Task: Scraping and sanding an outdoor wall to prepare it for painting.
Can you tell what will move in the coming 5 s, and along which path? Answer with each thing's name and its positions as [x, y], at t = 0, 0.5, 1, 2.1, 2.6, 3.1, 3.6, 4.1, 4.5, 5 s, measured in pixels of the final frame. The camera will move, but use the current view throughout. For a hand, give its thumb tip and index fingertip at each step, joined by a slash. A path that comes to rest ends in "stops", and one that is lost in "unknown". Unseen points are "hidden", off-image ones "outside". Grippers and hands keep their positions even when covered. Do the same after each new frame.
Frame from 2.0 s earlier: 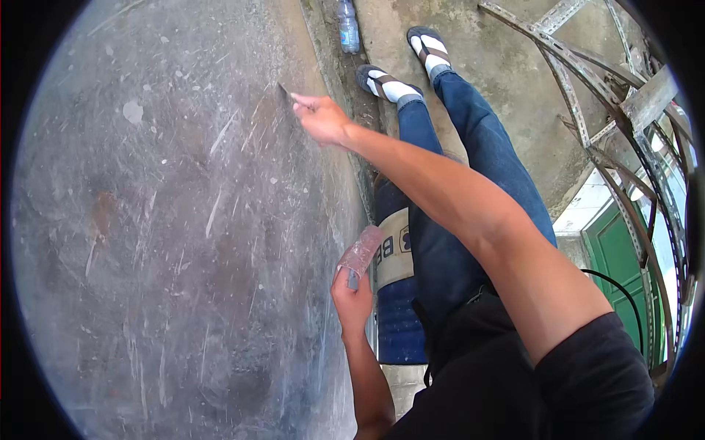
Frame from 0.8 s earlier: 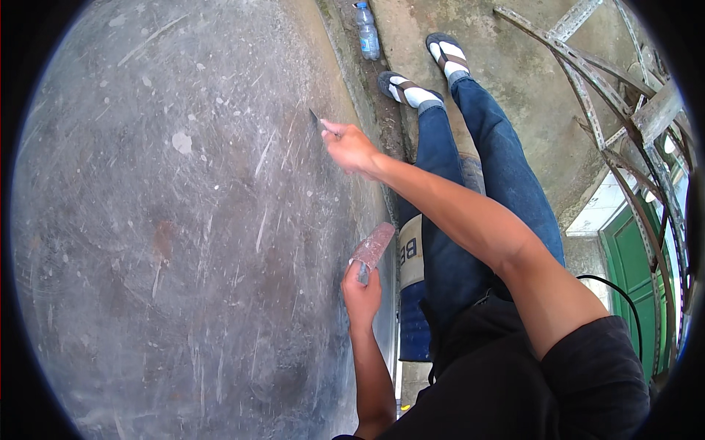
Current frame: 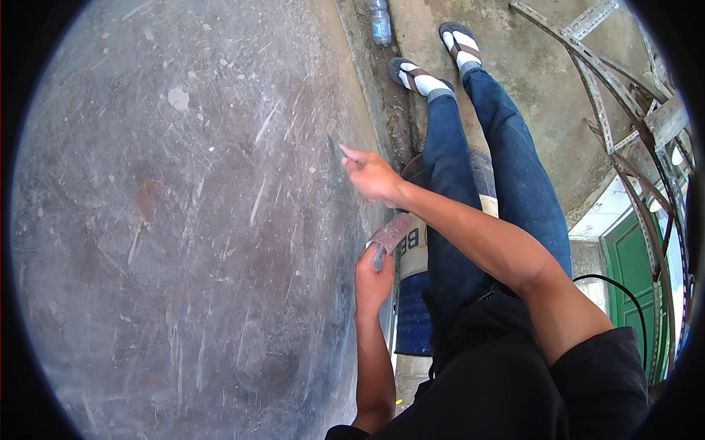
putty knife with wooden handle: [338, 150] [341, 141] [341, 136] [341, 136] [332, 177] [328, 175] [321, 186] [322, 129] [330, 112] [326, 124]
curled sheet of sandpaper: [389, 235] [391, 238] [390, 240] [397, 242] [394, 250] [393, 257] [404, 232] [390, 241] [390, 233] [378, 234]
left hand: [386, 256]/[385, 241] [388, 258]/[386, 241] [389, 261]/[387, 245] [394, 262]/[391, 244] [395, 264]/[392, 248] [399, 260]/[399, 249] [395, 261]/[393, 251] [389, 259]/[386, 249] [386, 255]/[385, 241] [376, 255]/[375, 243]
right hand: [345, 159]/[342, 147] [345, 152]/[340, 138] [348, 148]/[343, 133] [348, 149]/[342, 133] [343, 192]/[337, 173] [338, 193]/[333, 169] [334, 213]/[328, 186] [331, 141]/[326, 117] [336, 126]/[330, 107] [336, 141]/[331, 123]

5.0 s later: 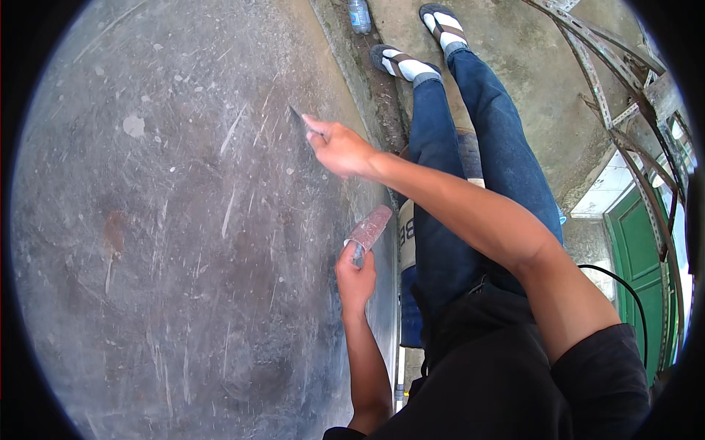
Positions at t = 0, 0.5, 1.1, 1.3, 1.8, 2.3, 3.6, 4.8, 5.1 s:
putty knife with wooden handle: [303, 122] [310, 124] [314, 110] [311, 117] [306, 104] [297, 146] [307, 163] [385, 145] [377, 191]
curled sheet of sandpaper: [369, 230] [368, 231] [365, 230] [366, 228] [370, 228] [366, 233] [385, 225] [390, 247] [401, 217]
left hand: [368, 251]/[366, 239] [364, 251]/[362, 238] [363, 250]/[362, 238] [364, 249]/[364, 236] [367, 249]/[365, 235] [367, 252]/[362, 240] [387, 241]/[384, 226] [390, 251]/[387, 240] [405, 227]/[400, 208]
right hand: [314, 139]/[309, 121] [314, 143]/[313, 112] [323, 137]/[317, 104] [320, 148]/[311, 114] [308, 131]/[308, 98] [309, 158]/[302, 141] [320, 185]/[312, 163] [383, 159]/[376, 145] [428, 216]/[421, 195]

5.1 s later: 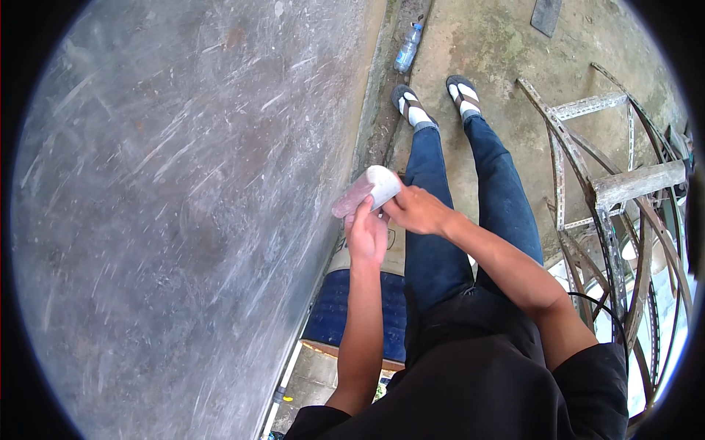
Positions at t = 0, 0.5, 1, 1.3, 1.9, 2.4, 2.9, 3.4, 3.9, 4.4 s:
putty knife with wooden handle: [357, 167] [323, 210] [290, 279] [292, 274] [288, 255] [254, 271] [209, 269] [245, 244] [244, 242] [249, 239]
curled sheet of sandpaper: [366, 191] [361, 203] [376, 167] [292, 136] [311, 112] [323, 100] [314, 109] [307, 106] [301, 123] [307, 135]
left hand: [366, 198]/[369, 184] [359, 210]/[361, 204] [305, 290]/[310, 271] [309, 283]/[308, 266] [305, 266]/[306, 248] [268, 297]/[273, 273] [221, 298]/[223, 271] [262, 271]/[263, 248] [261, 268]/[263, 248] [266, 266]/[267, 243]
right hand: [386, 200]/[386, 187] [379, 212]/[394, 209] [366, 161]/[366, 160] [275, 149]/[289, 144] [296, 118]/[314, 118] [309, 100]/[325, 106] [295, 110]/[310, 117] [292, 114]/[311, 114] [282, 136]/[302, 130] [288, 145]/[302, 142]

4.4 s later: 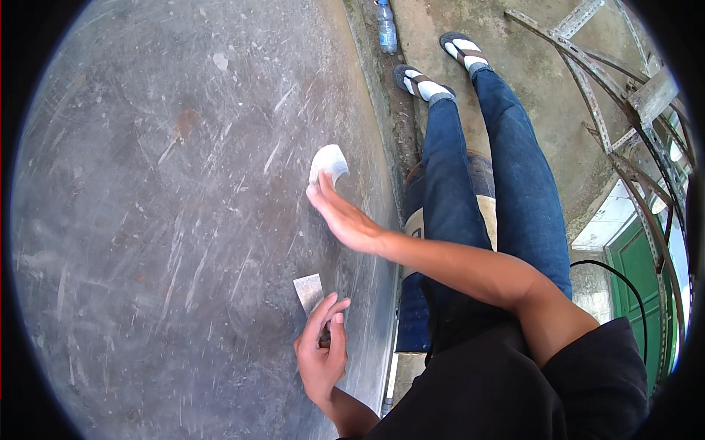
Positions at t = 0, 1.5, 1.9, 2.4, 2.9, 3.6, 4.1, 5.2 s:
putty knife with wooden handle: [312, 297] [321, 283] [322, 283] [323, 280] [323, 273] [322, 268] stops
curled sheet of sandpaper: [327, 166] [346, 161] [341, 170] [342, 150] [344, 125] [334, 130] [322, 123] [334, 96]
left hand: [338, 316]/[331, 294] [346, 302]/[340, 281] [347, 302]/[340, 279] [346, 296]/[342, 276] [347, 294]/[343, 272] [343, 290]/[341, 268] [347, 284]/[344, 263] [349, 286]/[348, 265]
right hand: [312, 188]/[327, 173] [338, 169]/[342, 186] [335, 178]/[336, 186] [333, 158]/[331, 163] [335, 135]/[332, 138] [327, 149]/[326, 155] [319, 138]/[317, 126] [325, 110]/[328, 105]

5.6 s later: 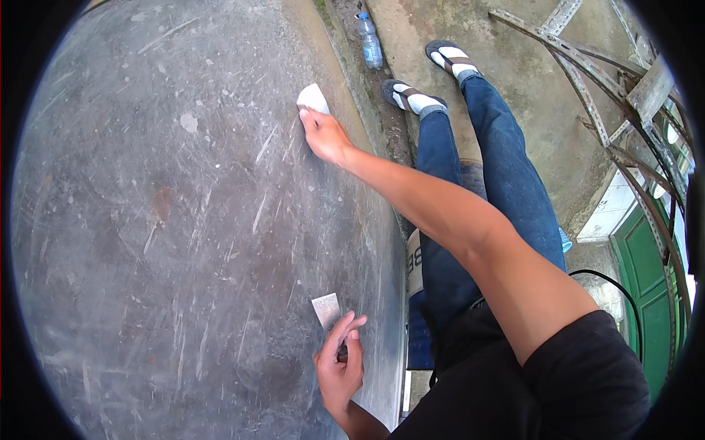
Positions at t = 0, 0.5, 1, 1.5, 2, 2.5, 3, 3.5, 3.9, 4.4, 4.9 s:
putty knife with wooden handle: [328, 315] [329, 314] [326, 308] [328, 313] [330, 316] [426, 290] [405, 243] [431, 249] [469, 87] [446, 38] [374, 50]
curled sheet of sandpaper: [313, 101] [297, 74] [287, 117] [277, 160] [308, 200] [405, 227] [425, 231] [400, 214] [341, 195] [308, 83] [357, 194]
left hand: [354, 331]/[351, 312] [354, 331]/[348, 312] [351, 324]/[347, 304] [353, 332]/[348, 311] [364, 331]/[357, 310] [394, 240]/[409, 245] [404, 246]/[404, 236] [374, 232]/[378, 214] [316, 204]/[320, 196] [297, 79]/[280, 76] [345, 191]/[328, 178]
right hand: [302, 114]/[303, 115] [289, 92]/[289, 89] [284, 142]/[285, 129] [277, 193]/[274, 168] [315, 226]/[306, 208] [413, 257]/[408, 246] [443, 270]/[450, 194] [441, 255]/[449, 166] [476, 100]/[450, 78] [447, 47]/[441, 41] [331, 70]/[329, 64]

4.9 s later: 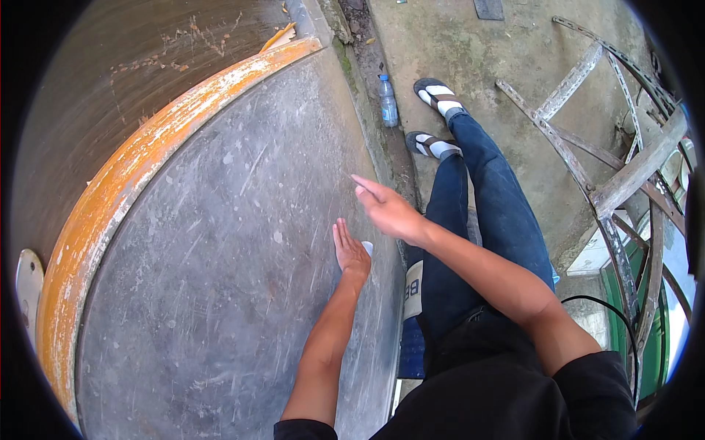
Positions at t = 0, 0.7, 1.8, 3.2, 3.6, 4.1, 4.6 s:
putty knife with wooden handle: [387, 158] [322, 167] [349, 207] [341, 191] [338, 182] [335, 165] [332, 148]
curled sheet of sandpaper: [367, 249] [399, 238] [392, 294] [381, 290] [380, 287] [384, 279] [382, 275]
left hand: [358, 247]/[346, 235] [407, 231]/[403, 228] [378, 300]/[374, 295] [368, 301]/[365, 295] [369, 299]/[366, 292] [372, 291]/[370, 288] [371, 288]/[368, 284]
right hand: [357, 191]/[354, 174] [327, 180]/[328, 167] [346, 214]/[347, 194] [347, 178]/[345, 175] [342, 163]/[344, 158] [340, 150]/[344, 145] [335, 144]/[343, 138]

